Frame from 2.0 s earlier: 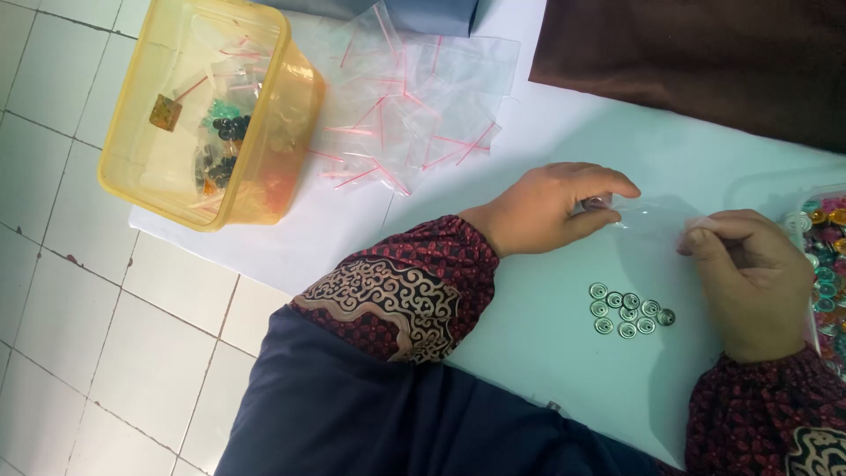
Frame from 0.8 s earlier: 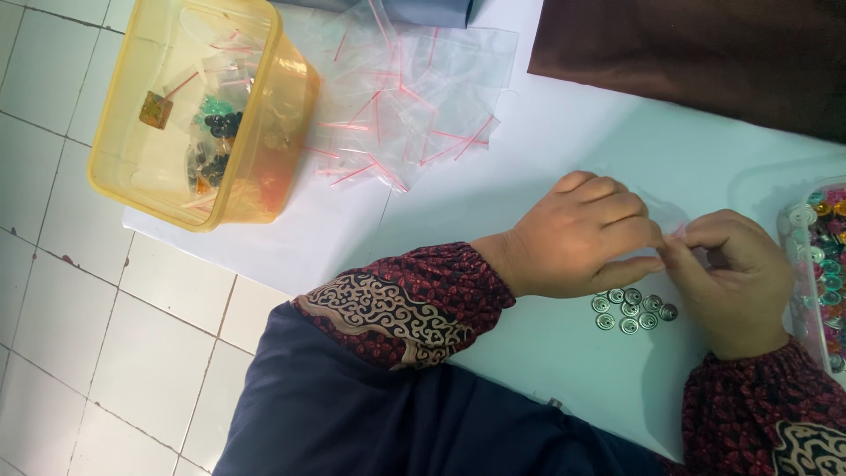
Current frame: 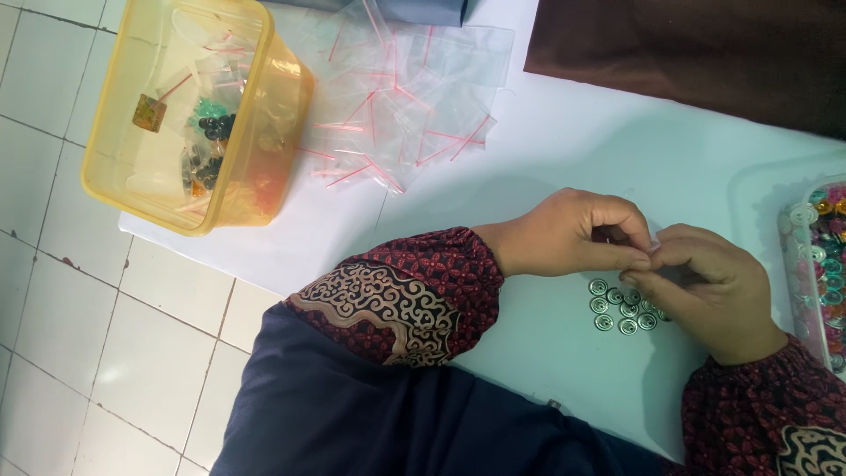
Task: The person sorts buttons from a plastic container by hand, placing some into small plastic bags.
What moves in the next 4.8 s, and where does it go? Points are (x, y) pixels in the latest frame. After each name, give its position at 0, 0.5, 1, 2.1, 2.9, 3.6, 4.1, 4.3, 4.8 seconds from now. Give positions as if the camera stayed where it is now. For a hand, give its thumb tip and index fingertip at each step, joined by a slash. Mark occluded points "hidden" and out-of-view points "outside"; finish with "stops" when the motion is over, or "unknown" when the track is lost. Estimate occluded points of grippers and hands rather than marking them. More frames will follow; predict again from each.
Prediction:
small clear zip bag with red seal: (652, 249) (642, 263) (647, 246) (649, 262) (621, 233) (632, 268) (616, 206) (621, 227) (628, 284)
round silver button: (665, 315) (665, 315) (665, 315) (665, 315) (666, 308) (642, 272) (619, 236) (608, 219) hidden
round silver button: (649, 305) (649, 305) (649, 305) (649, 305) (649, 305) (649, 305) (643, 307) (646, 303) (666, 293)
left hand: (644, 266)/(649, 258) (642, 270)/(645, 264) (625, 245)/(641, 227) (657, 251)/(688, 229) (629, 263)/(653, 202) (638, 298)/(668, 243) (621, 247)/(639, 167) (632, 270)/(651, 188) (638, 324)/(675, 266)
right hand: (627, 281)/(637, 267) (639, 284)/(636, 281) (654, 246)/(660, 254) (660, 239)/(671, 244) (669, 319)/(651, 300) (684, 275)/(682, 284) (648, 324)/(641, 303) (649, 315)/(649, 306) (671, 305)/(683, 294)

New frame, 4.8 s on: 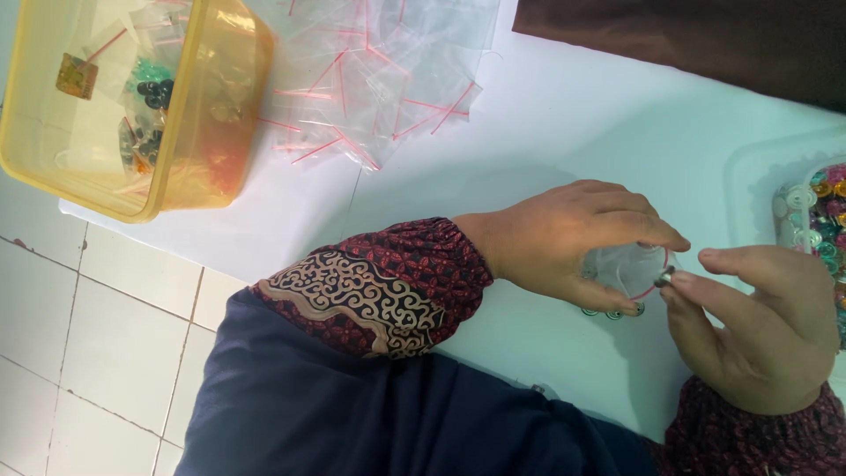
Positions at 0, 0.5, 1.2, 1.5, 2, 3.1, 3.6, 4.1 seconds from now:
small clear zip bag with red seal: (627, 268) (634, 229) (633, 261) (619, 193) (626, 234) (623, 208) (627, 253) (623, 206)
round silver button: (618, 294) (618, 294) (618, 294) (618, 294) (618, 294) (617, 294) (716, 297) hidden
left hand: (634, 310)/(679, 250) (644, 280)/(681, 199) (638, 301)/(687, 236) (644, 241)/(667, 153) (631, 268)/(677, 205) (639, 246)/(669, 172) (639, 292)/(681, 227) (648, 252)/(674, 169)
right hand: (670, 290)/(683, 279) (626, 294)/(633, 275) (696, 285)/(714, 269) (647, 321)/(650, 297) (644, 314)/(658, 310) (617, 312)/(634, 296) (715, 311)/(733, 294) (637, 325)/(647, 303)

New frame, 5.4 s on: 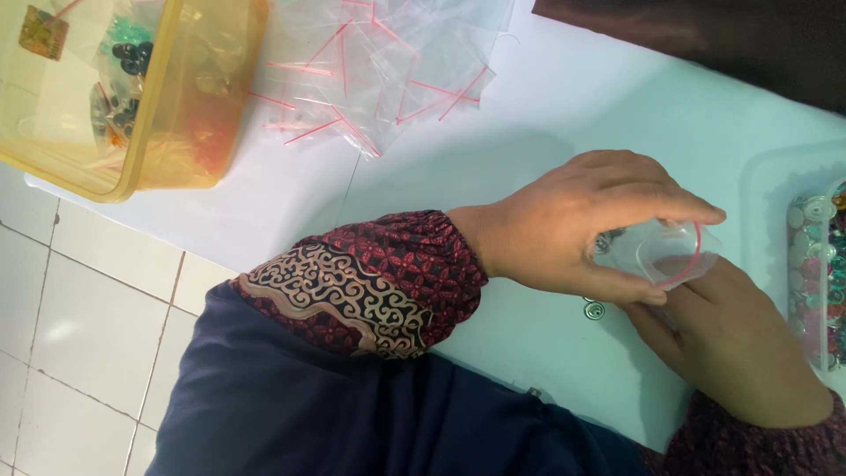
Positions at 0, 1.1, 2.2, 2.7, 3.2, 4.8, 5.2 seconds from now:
small clear zip bag with red seal: (654, 253) (646, 265) (633, 172) (633, 228) (633, 261) outside outside
left hand: (665, 294)/(712, 222) (683, 295)/(715, 241) (669, 222)/(678, 124) (650, 270)/(681, 201) (651, 299)/(691, 235) unknown
right hand: (626, 300)/(639, 293) (604, 326)/(625, 294) (642, 303)/(659, 291) (587, 304)/(603, 309) (706, 295)/(735, 274) outside outside

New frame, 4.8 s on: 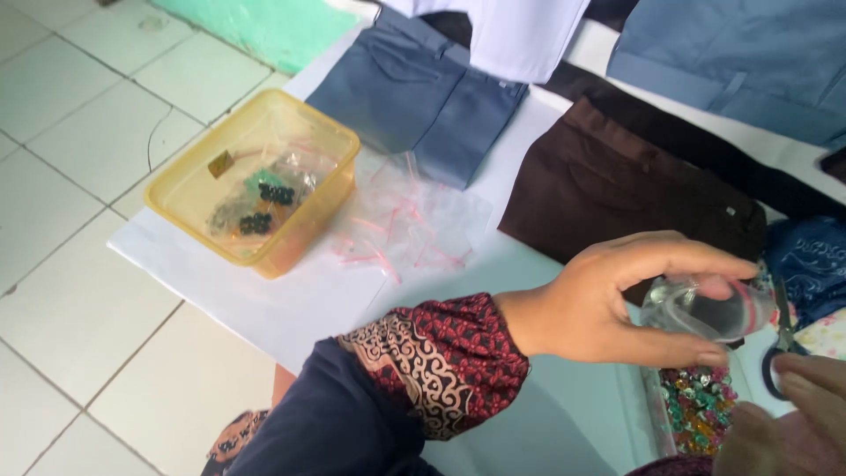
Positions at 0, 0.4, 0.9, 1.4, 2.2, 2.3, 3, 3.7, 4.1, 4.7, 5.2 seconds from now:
small clear zip bag with red seal: (703, 308) (678, 277) (718, 290) (701, 282) (698, 299) (696, 302) (682, 311) (679, 319) (680, 310) (679, 313) (693, 301)
left hand: (706, 362)/(731, 272) (698, 319)/(704, 244) (692, 301)/(706, 280) (684, 276)/(692, 270) (687, 289)/(696, 281) (684, 286)/(693, 278) (686, 293)/(700, 277) (679, 307)/(690, 293) (674, 303)/(682, 297) (670, 294)/(686, 293) (676, 291)/(693, 282)
right hand: (744, 392)/(783, 371) (662, 321)/(680, 312) (747, 313)/(734, 307) (737, 296)/(722, 286) (708, 302)/(707, 294) (710, 304)/(707, 296) (712, 311)/(724, 297) (687, 312)/(700, 301) (687, 313)/(696, 298) (711, 309)/(714, 298) (726, 306)/(728, 307)

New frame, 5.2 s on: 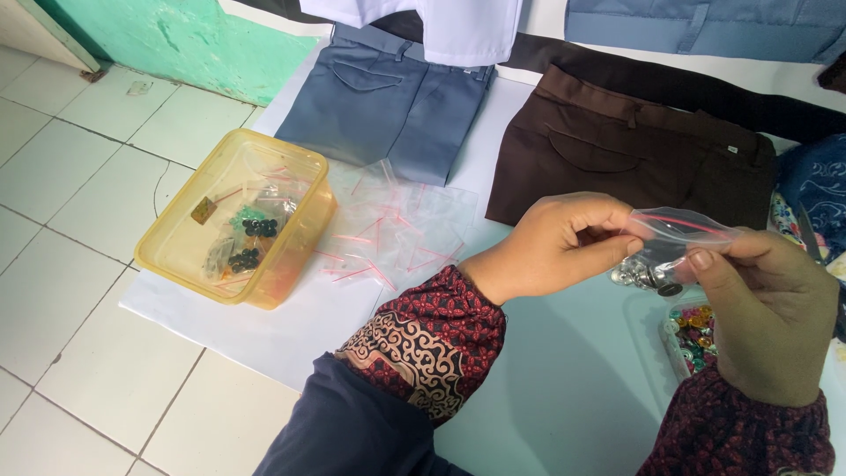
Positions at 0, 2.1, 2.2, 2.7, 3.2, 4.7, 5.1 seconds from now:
small clear zip bag with red seal: (666, 251) (493, 334) (444, 328) (212, 247) (188, 263) hidden hidden
left hand: (636, 244)/(650, 232) (425, 335)/(433, 323) (363, 334)/(370, 318) (154, 235)/(151, 220) (292, 396)/(311, 376) (701, 411)/(709, 384) (698, 410)/(713, 380)
right hand: (695, 250)/(698, 251) (523, 296)/(527, 299) (487, 285)/(489, 288) (249, 220)/(238, 202) (427, 347)/(426, 329) (813, 390)/(796, 373) (781, 390)/(758, 359)

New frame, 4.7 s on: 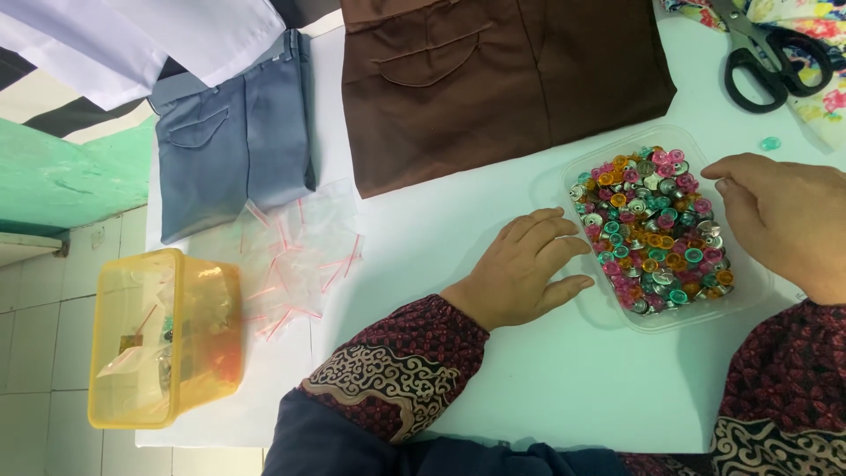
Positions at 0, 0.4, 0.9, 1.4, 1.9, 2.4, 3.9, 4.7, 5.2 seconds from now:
left hand: (588, 283)/(587, 250) (588, 283)/(590, 243) (587, 284)/(590, 245) (589, 285)/(591, 244) (587, 284)/(588, 245) (585, 279)/(590, 241) (486, 289)/(492, 286) (508, 291)/(511, 280) (598, 262)/(602, 250)
right hand: (727, 180)/(711, 167) (681, 206)/(642, 186) (681, 243)/(641, 233) (668, 235)/(618, 226) (692, 233)/(663, 226) (659, 263)/(643, 258) (536, 322)/(527, 317) (668, 248)/(651, 231) (656, 250)/(654, 243)

